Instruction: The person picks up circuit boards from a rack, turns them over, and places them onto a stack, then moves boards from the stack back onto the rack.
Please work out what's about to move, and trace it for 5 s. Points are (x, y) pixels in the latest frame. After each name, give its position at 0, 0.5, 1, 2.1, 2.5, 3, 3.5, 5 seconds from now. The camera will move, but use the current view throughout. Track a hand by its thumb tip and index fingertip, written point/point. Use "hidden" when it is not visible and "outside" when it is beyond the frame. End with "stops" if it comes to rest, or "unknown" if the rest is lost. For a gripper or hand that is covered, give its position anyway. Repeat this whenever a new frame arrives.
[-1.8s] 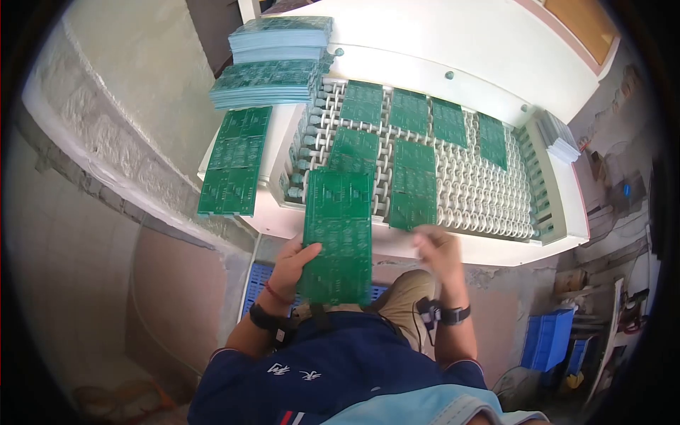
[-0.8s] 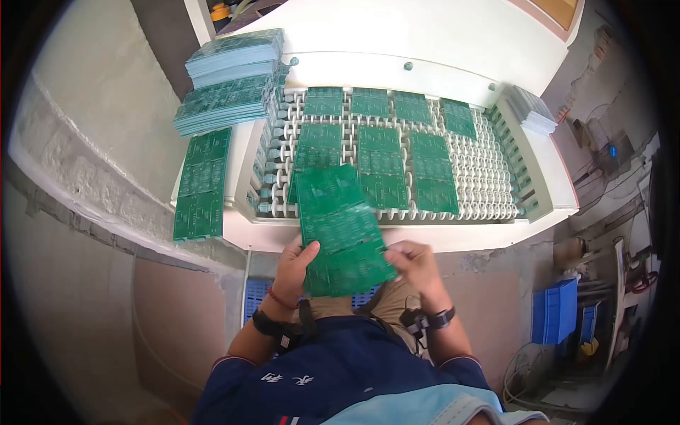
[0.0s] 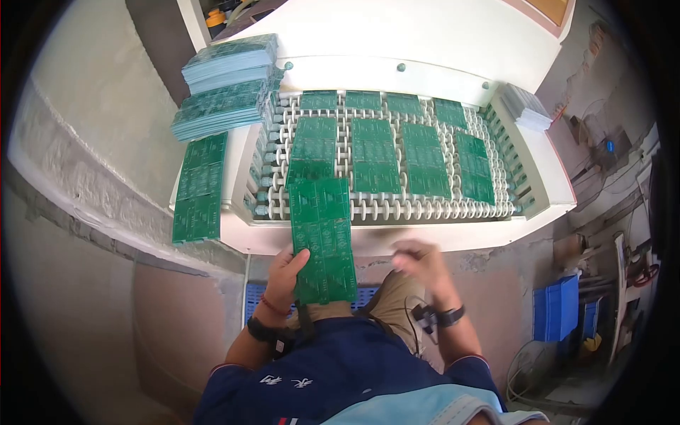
green circuit board bunch: (322, 238) (327, 236) (321, 238) (299, 215) (315, 151) stops
green circuit board: hidden hidden hidden (366, 213) (371, 152) stops
thin stack of green circuit boards: (200, 186) (200, 186) (200, 186) (200, 186) (200, 186) (207, 199) (355, 227) (308, 260)
left hand: (308, 250)/(318, 241) (299, 257)/(320, 251) (302, 285)/(321, 284) (280, 254)/(295, 256) (191, 239)/(218, 226) (188, 234)/(206, 223) (327, 270)/(343, 254) (286, 274)/(303, 246)
right hand: (395, 259)/(394, 251) (361, 272)/(359, 276) (355, 273)/(355, 277) (406, 245)/(401, 247) (427, 245)/(419, 248) (433, 250)/(426, 254) (375, 269)/(374, 254) (499, 192)/(502, 193)

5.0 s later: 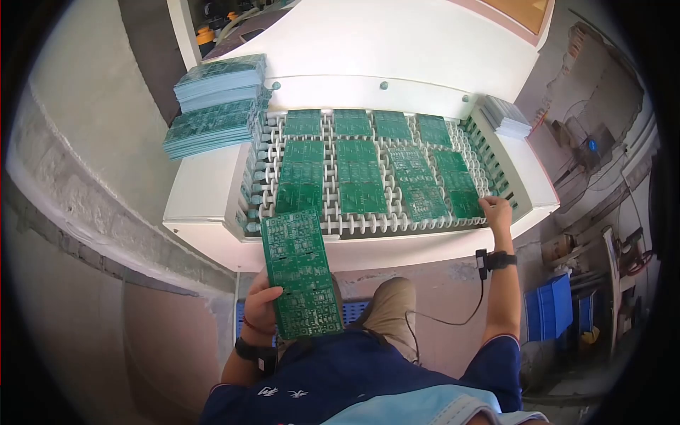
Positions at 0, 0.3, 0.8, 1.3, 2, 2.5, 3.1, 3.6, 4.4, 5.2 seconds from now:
thin stack of green circuit boards: (301, 273) (312, 273) (306, 271) (312, 267) (310, 267) (281, 277) (289, 267) (284, 271) (309, 264) (307, 268)
green circuit board: (416, 182) (415, 178) (394, 133) stops
green circuit board: (459, 184) (428, 140) stops
green circuit board: hidden hidden hidden hidden hidden (358, 235) (301, 183) stops
green circuit board: hidden hidden hidden hidden hidden hidden hidden (350, 213) (368, 191) (343, 144)
green circuit board: hidden hidden hidden hidden hidden hidden hidden (380, 206) (388, 148) (388, 148)
left hand: (281, 286)/(296, 259) (294, 288)/(308, 260) (290, 282)/(297, 260) (298, 274)/(302, 258) (286, 279)/(297, 261) (263, 296)/(269, 270) (277, 282)/(276, 260) (265, 275)/(276, 257) (296, 275)/(300, 256) (282, 278)/(301, 260)
right hand: (481, 200)/(485, 201) (418, 218)/(432, 199) (406, 233)/(416, 221) (352, 289)/(351, 292) (346, 295)/(346, 298) (392, 265)/(388, 269) (329, 279)/(329, 283) (412, 217)/(412, 223) (358, 240)/(366, 220) (480, 203)/(484, 201)

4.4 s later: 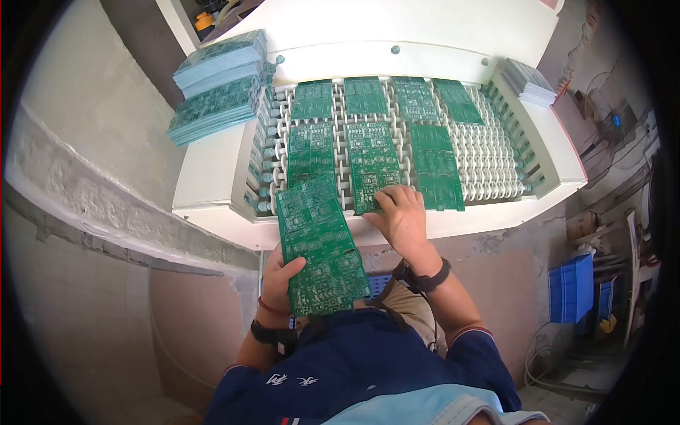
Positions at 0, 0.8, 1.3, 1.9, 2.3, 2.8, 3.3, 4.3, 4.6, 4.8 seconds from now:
thin stack of green circuit boards: (320, 244) (317, 249) (330, 239) (334, 237) (336, 240) (331, 227) (332, 219) hidden hidden hidden
green circuit board: (374, 166) (352, 108) stops
green circuit board: hidden (484, 156) (458, 109) stops
green circuit board: hidden hidden hidden hidden hidden hidden hidden (426, 188) (404, 126) (404, 126)
green circuit board: hidden hidden hidden hidden hidden hidden hidden (457, 188) (484, 184) (447, 134)
left hand: (305, 258)/(310, 236) (290, 261)/(311, 241) (310, 251)/(321, 234) (318, 249)/(325, 233) (320, 251)/(327, 236) (302, 267)/(320, 253) (308, 258)/(317, 246) (263, 240)/(284, 237) (268, 247)/(277, 240) (261, 243)/(240, 221)
right hand: (373, 217)/(380, 195) (505, 175)/(509, 173) (367, 271)/(364, 267) (369, 265)/(369, 266) (370, 266)/(369, 266) (367, 250)/(366, 253) (381, 249)/(380, 249) (489, 218)/(486, 220) (518, 216)/(518, 218) (536, 229)/(531, 229)

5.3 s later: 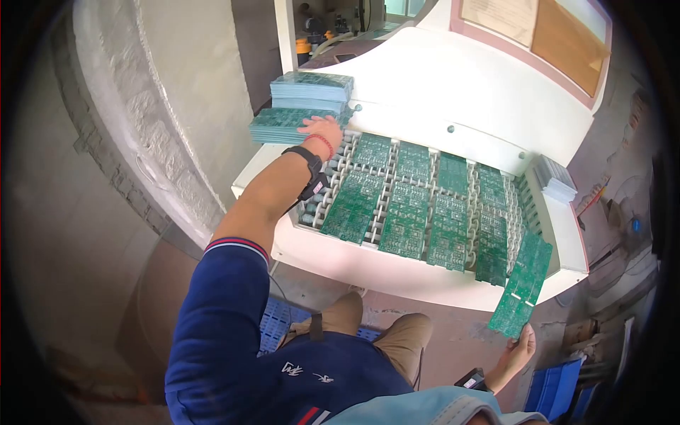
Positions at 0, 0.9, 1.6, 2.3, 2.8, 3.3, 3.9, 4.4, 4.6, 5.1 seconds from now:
green circuit board: (522, 285) (440, 244) (295, 167) (318, 187) (357, 250) (363, 248) (405, 241) (452, 252) (477, 265) (502, 273)
thick stack of green circuit boards: (292, 125) (268, 169) stops
green circuit board: hidden hidden hidden hidden hidden hidden (346, 223) (351, 217) (347, 173) (347, 173)
left hand: (324, 148)/(327, 115) (242, 212)/(260, 193) (249, 200)/(230, 183) (244, 240)/(242, 220) (327, 270)/(350, 272) (338, 271)/(348, 272) (331, 251)/(339, 252) (324, 237)/(336, 241) (306, 239)/(319, 243) (296, 245)/(305, 248)
right hand: (529, 326)/(522, 327) (468, 280)/(464, 279) (328, 181)/(328, 185) (348, 209)/(343, 210) (376, 283)/(368, 282) (380, 286)/(380, 289) (422, 276)/(420, 279) (475, 282)/(473, 285) (495, 293)/(491, 296) (519, 301)/(513, 306)

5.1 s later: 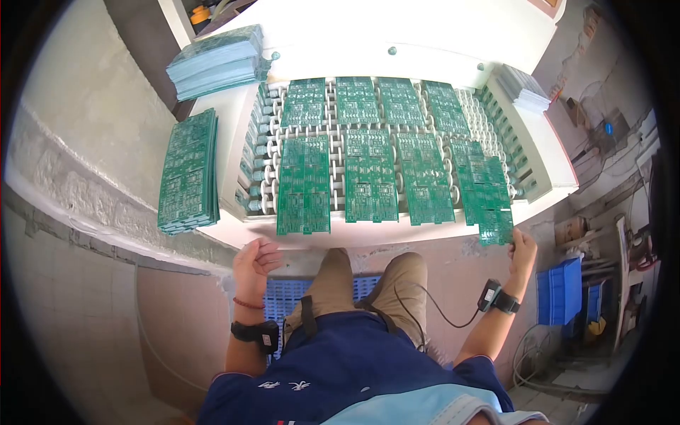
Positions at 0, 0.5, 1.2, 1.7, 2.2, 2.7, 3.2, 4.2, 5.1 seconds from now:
green circuit board: (490, 201) (384, 195) (303, 221) (283, 218) (275, 223) (268, 245) (273, 234) (302, 206) (291, 178)
green circuit board: (470, 178) (470, 178) (464, 164) (462, 152) (436, 102) stops
green circuit board: hidden hidden hidden hidden hidden hidden (209, 153) (369, 198) (359, 164)
left hand: (253, 244)/(265, 241) (315, 267)/(329, 255) (294, 269)/(308, 264) (279, 267)/(292, 260) (274, 271)/(287, 261) (269, 280)/(280, 271) (275, 278)/(287, 270) (282, 242)/(294, 240) (243, 243)/(257, 240)
right hand: (516, 230)/(510, 234) (424, 238)/(419, 239) (447, 154)/(442, 144) (446, 158)/(442, 156) (336, 223)/(339, 219) (195, 218)/(220, 206) (241, 173)/(251, 170) (409, 235)/(402, 231) (461, 237)/(452, 239)

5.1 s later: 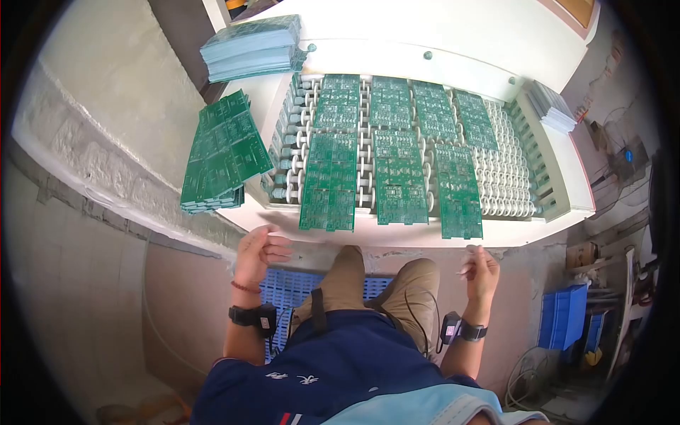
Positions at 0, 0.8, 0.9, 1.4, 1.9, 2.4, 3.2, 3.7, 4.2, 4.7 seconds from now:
green circuit board: hidden hidden hidden hidden hidden (378, 212) (503, 151) (491, 138) stops
green circuit board: hidden hidden hidden (227, 145) (359, 189) (354, 206) (348, 220) (358, 225) (326, 211) (324, 198)
green circuit board: hidden hidden hidden hidden hidden hidden hidden (375, 228) (410, 213) (401, 194)
left hand: (263, 230)/(277, 229) (187, 218)/(168, 204) (198, 213)/(172, 200) (203, 216)/(175, 201) (311, 261)/(326, 237) (349, 258)/(356, 238) (325, 268)/(335, 252) (336, 264)/(347, 251) (306, 249)/(317, 236) (289, 225)/(306, 219)
right hand: (479, 248)/(470, 249) (380, 216)/(394, 198) (354, 213)/(366, 194) (267, 160)/(272, 163) (396, 235)/(393, 240) (399, 255)/(408, 246) (515, 178)/(519, 176) (388, 269)/(383, 270) (436, 242)/(431, 247) (447, 235)/(431, 243)

